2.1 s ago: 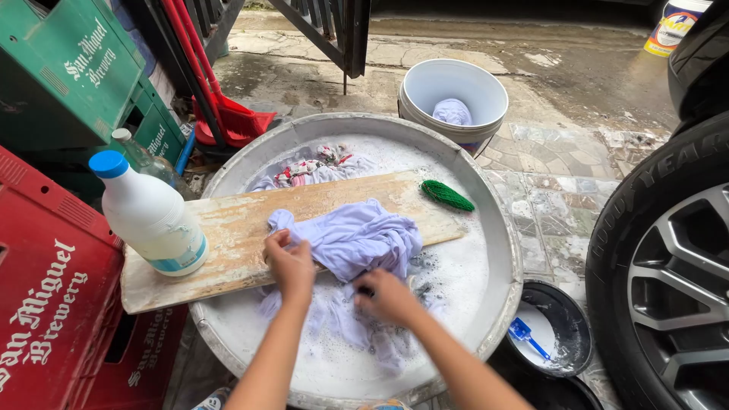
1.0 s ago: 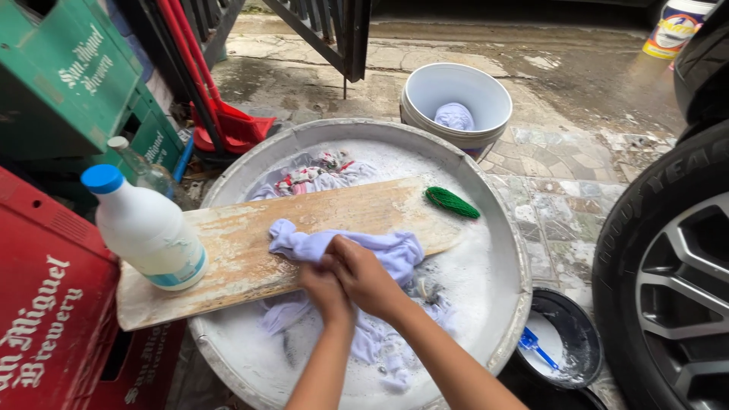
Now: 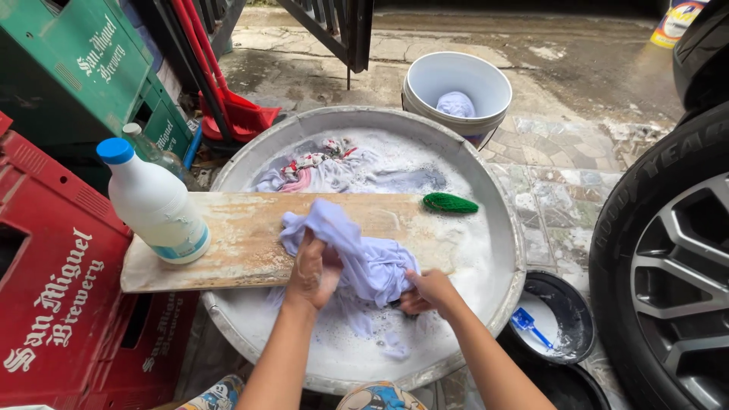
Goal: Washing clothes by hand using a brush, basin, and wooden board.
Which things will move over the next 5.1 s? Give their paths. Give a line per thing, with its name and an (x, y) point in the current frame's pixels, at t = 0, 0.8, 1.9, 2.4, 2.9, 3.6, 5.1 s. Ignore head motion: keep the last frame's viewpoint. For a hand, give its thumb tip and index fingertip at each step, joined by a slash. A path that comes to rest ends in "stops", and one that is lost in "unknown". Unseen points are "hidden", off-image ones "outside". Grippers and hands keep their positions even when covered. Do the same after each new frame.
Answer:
pale lavender shirt: (355, 255) (355, 217) (364, 225) (335, 238) (336, 238) (312, 196) (369, 213)
left hand: (326, 225)/(330, 212) (352, 197)/(369, 199) (347, 217)/(364, 229) (282, 222)/(316, 212) (291, 241)/(318, 227) (291, 172)/(327, 174) (371, 209)/(365, 189)
right hand: (409, 266)/(408, 282) (356, 171)/(348, 190) (394, 213)/(392, 226) (346, 298)/(342, 302) (352, 279)/(336, 295) (365, 207)/(366, 205) (389, 217)/(403, 193)

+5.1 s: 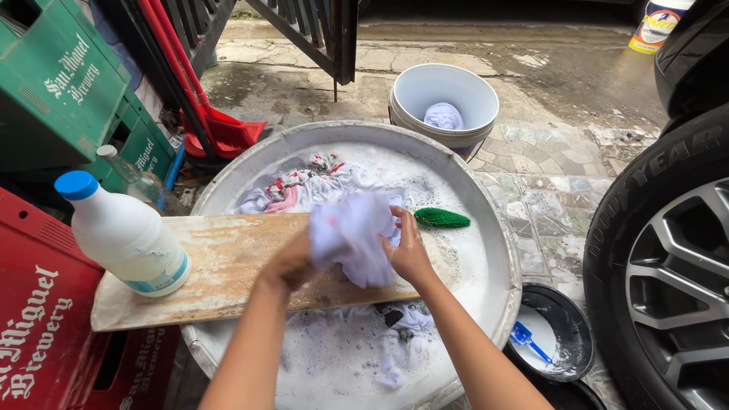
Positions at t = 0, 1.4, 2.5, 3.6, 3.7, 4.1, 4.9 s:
pale lavender shirt: (355, 237) (352, 258) (346, 215) (358, 189) (354, 189) (358, 190) (344, 234)
left hand: (355, 237)/(350, 213) (323, 227)/(323, 228) (301, 158)/(326, 159) (212, 144)/(224, 157) (202, 132)/(216, 141) (219, 134)/(239, 133) (271, 280)/(263, 279)
right hand: (377, 238)/(390, 212) (396, 192)/(394, 217) (391, 209)/(394, 209) (454, 80)/(452, 95) (464, 71)/(456, 96) (483, 82)/(472, 99) (429, 265)/(435, 258)

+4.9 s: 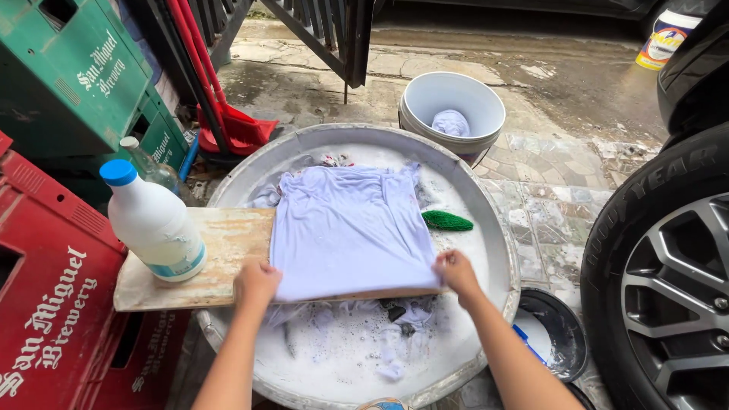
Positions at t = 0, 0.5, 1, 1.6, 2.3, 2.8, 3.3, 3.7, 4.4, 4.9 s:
left hand: (279, 274)/(271, 273) (297, 269)/(272, 263) (274, 256)/(273, 271) (361, 254)/(355, 234) (515, 295)/(512, 256) (521, 293)/(516, 252) (438, 264)/(435, 247) (294, 257)/(273, 238) (266, 257)/(264, 261) (261, 249)/(260, 253)
right hand: (433, 268)/(439, 261) (345, 325)/(341, 331) (312, 245)/(295, 241) (386, 279)/(385, 254) (482, 332)/(483, 329) (480, 331)/(477, 341) (543, 282)/(536, 290) (373, 224)/(365, 223) (280, 245)/(294, 218) (292, 265)/(288, 239)

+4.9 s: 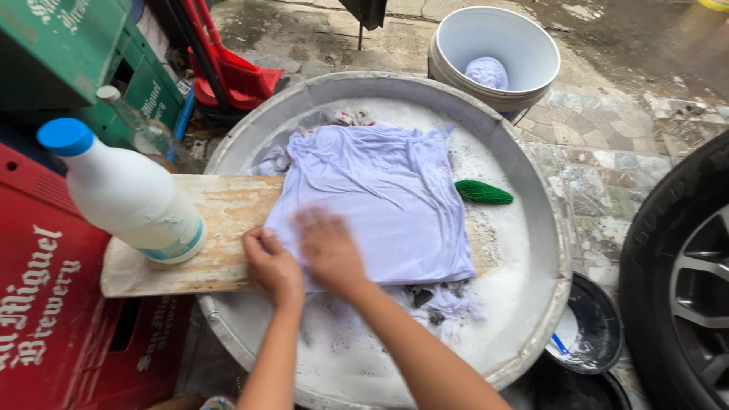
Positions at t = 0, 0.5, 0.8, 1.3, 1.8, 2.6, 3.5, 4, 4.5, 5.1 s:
green scrub brush: (484, 192) (479, 188) (443, 199) (351, 316) (291, 238) (387, 189) (251, 225) (315, 222) (324, 238) (337, 250)
left hand: (267, 229)/(267, 232) (270, 228)/(267, 236) (297, 242)/(272, 243) (276, 245)/(276, 247) (286, 245)/(282, 254) (254, 252)/(256, 268) (247, 252)/(250, 262) (265, 234)/(279, 237) (302, 238)/(300, 253) (294, 237)/(290, 244)
right hand: (303, 245)/(298, 216) (483, 201)/(489, 174) (430, 215)/(453, 194) (354, 332)/(358, 308) (297, 242)/(308, 215) (388, 202)/(389, 185) (256, 240)/(258, 213) (324, 231)/(324, 214) (331, 246)/(339, 223) (344, 258)/(350, 235)

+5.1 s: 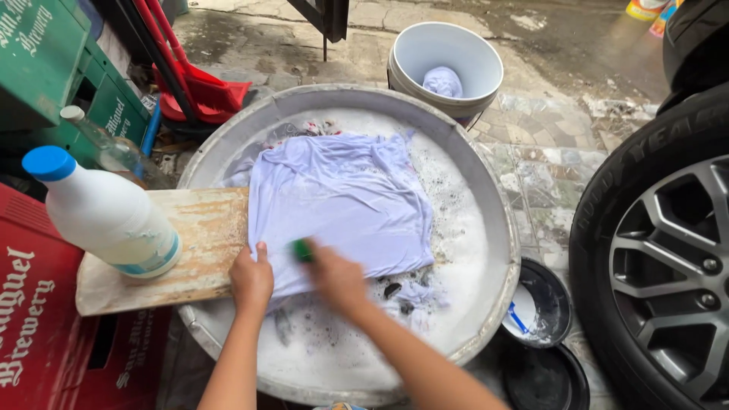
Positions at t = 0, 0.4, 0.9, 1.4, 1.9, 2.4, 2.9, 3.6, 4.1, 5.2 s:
green scrub brush: (304, 251) (290, 241) (282, 229) (246, 223) (281, 227) (300, 234) (271, 239) (341, 196) (344, 230) (374, 200)
left hand: (262, 242)/(259, 250) (257, 243)/(258, 251) (251, 242)/(243, 244) (248, 242)/(247, 248) (247, 235)/(264, 243) (293, 261)/(280, 267) (240, 246)/(240, 253) (243, 249)/(233, 246) (240, 250)/(222, 248) (241, 245)/(237, 253)
right hand: (311, 257)/(316, 236) (298, 252)/(301, 231) (298, 238)/(293, 224) (263, 227)/(254, 204) (295, 232)/(295, 214) (312, 241)/(315, 230) (287, 248)/(277, 231) (345, 203)/(344, 189) (350, 238)/(349, 219) (372, 204)/(372, 195)

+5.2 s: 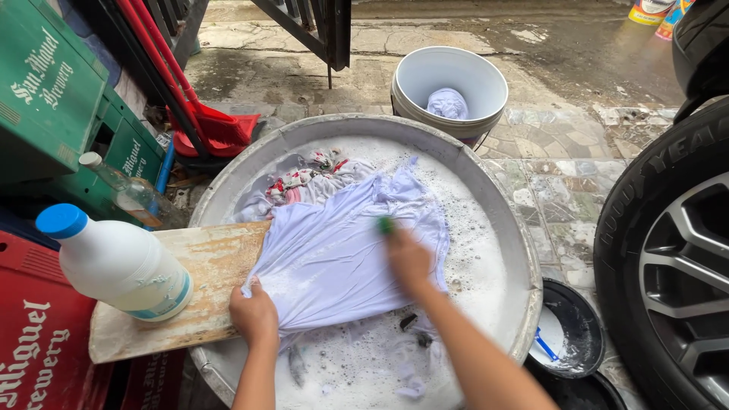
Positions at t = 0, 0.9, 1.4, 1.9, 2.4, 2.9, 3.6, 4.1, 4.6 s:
pale lavender shirt: (347, 251) (359, 245) (363, 248) (373, 220) (379, 257) (383, 253) stops
green scrub brush: (387, 228) (269, 270) (428, 198) (527, 200) (358, 353) (330, 311) (305, 273) (320, 277) (291, 298)
left hand: (256, 280)/(253, 288) (255, 283)/(248, 286) (285, 253)/(288, 262) (251, 219)/(250, 203) (277, 290)/(274, 296) (276, 286)/(275, 296) (267, 286)/(265, 296) (264, 288)/(266, 299) (256, 294)/(259, 303)
right hand: (386, 232)/(385, 222) (287, 273)/(283, 251) (424, 206)/(438, 196) (516, 209)/(539, 195) (365, 376)/(356, 343) (318, 311)/(312, 305) (324, 277)/(325, 255) (333, 284)/(327, 268) (303, 299)/(290, 276)

